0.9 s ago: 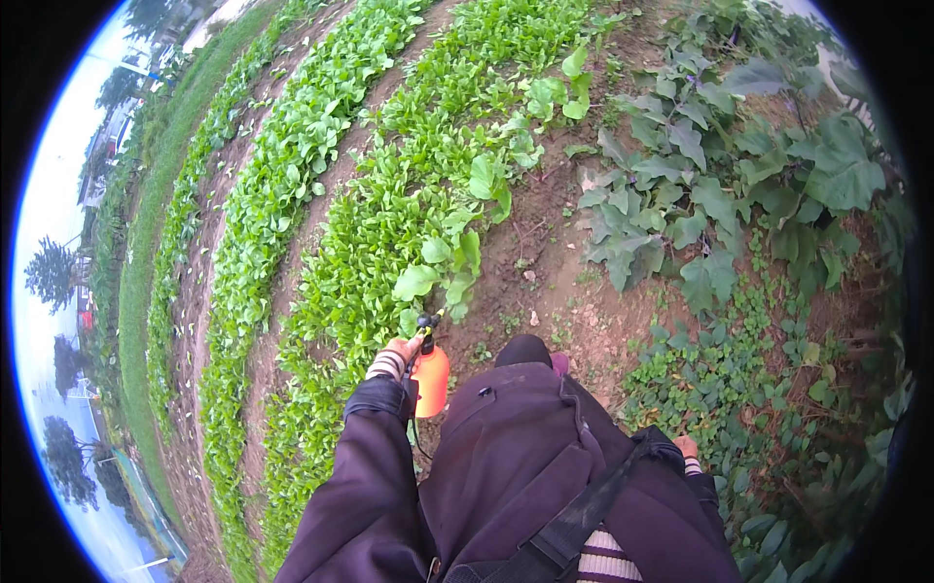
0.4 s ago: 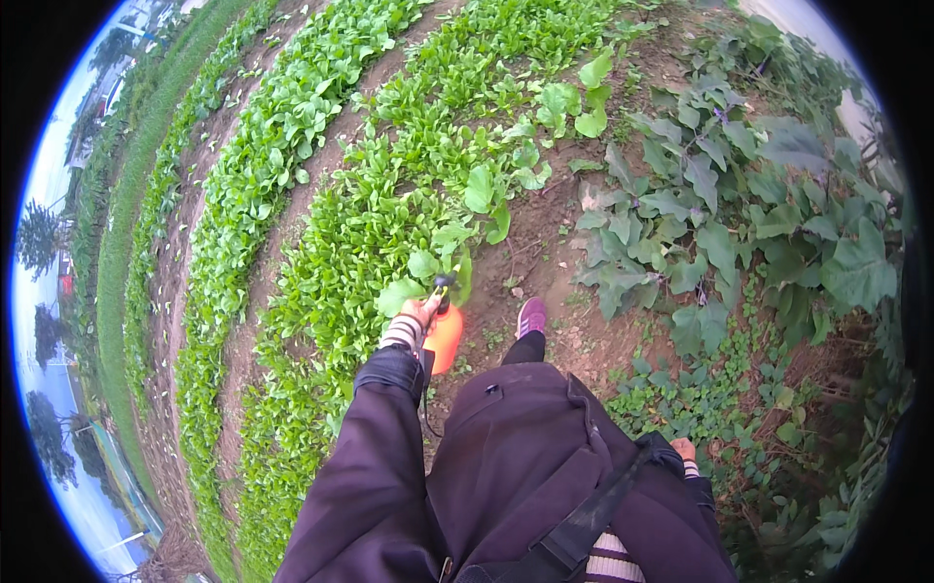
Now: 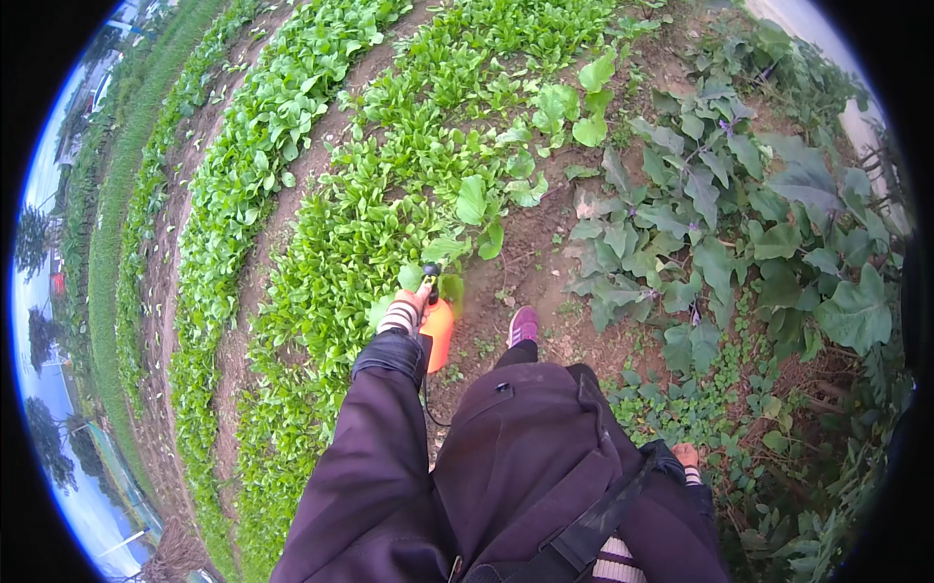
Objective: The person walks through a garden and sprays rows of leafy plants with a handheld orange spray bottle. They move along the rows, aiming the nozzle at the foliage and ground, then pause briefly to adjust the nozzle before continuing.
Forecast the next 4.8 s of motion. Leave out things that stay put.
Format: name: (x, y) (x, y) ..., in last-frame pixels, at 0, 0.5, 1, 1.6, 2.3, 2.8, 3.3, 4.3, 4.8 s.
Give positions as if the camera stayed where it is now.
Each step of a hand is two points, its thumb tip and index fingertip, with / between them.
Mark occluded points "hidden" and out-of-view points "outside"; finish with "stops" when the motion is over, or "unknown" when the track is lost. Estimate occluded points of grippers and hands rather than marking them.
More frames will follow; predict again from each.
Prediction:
orange spray bottle: (436, 328) (450, 330) (466, 312) (447, 332) (415, 326) (428, 261) (464, 226) (512, 164) (543, 117)
left hand: (429, 286)/(427, 308) (451, 292)/(445, 315) (456, 270)/(454, 294) (433, 287)/(433, 315) (413, 290)/(406, 312) (442, 236)/(434, 248) (479, 202)/(461, 218) (528, 145)/(511, 156) (555, 95)/(540, 108)
right hand: (676, 443)/(671, 447) (685, 429)/(680, 435) (700, 416)/(695, 420) (712, 401)/(707, 406) (701, 413)/(696, 418) (703, 397)/(698, 402) (710, 402)/(706, 407) (718, 386)/(715, 391) (712, 387)/(708, 392)

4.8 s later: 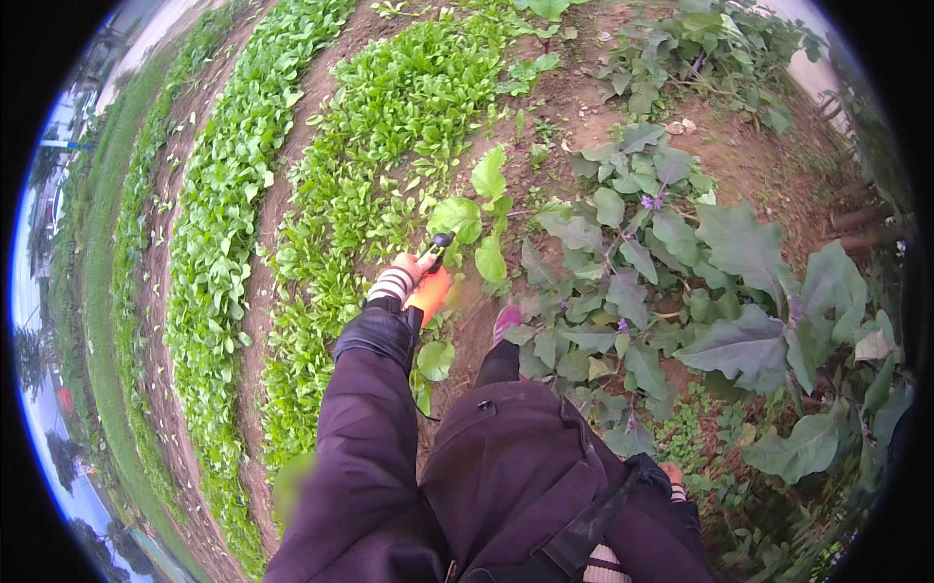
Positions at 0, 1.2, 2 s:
left hand: (435, 256)/(424, 276) (452, 283)/(435, 291) (443, 244)/(424, 262)
right hand: (660, 464)/(656, 469) (646, 475)/(642, 479) (635, 482)/(634, 485)

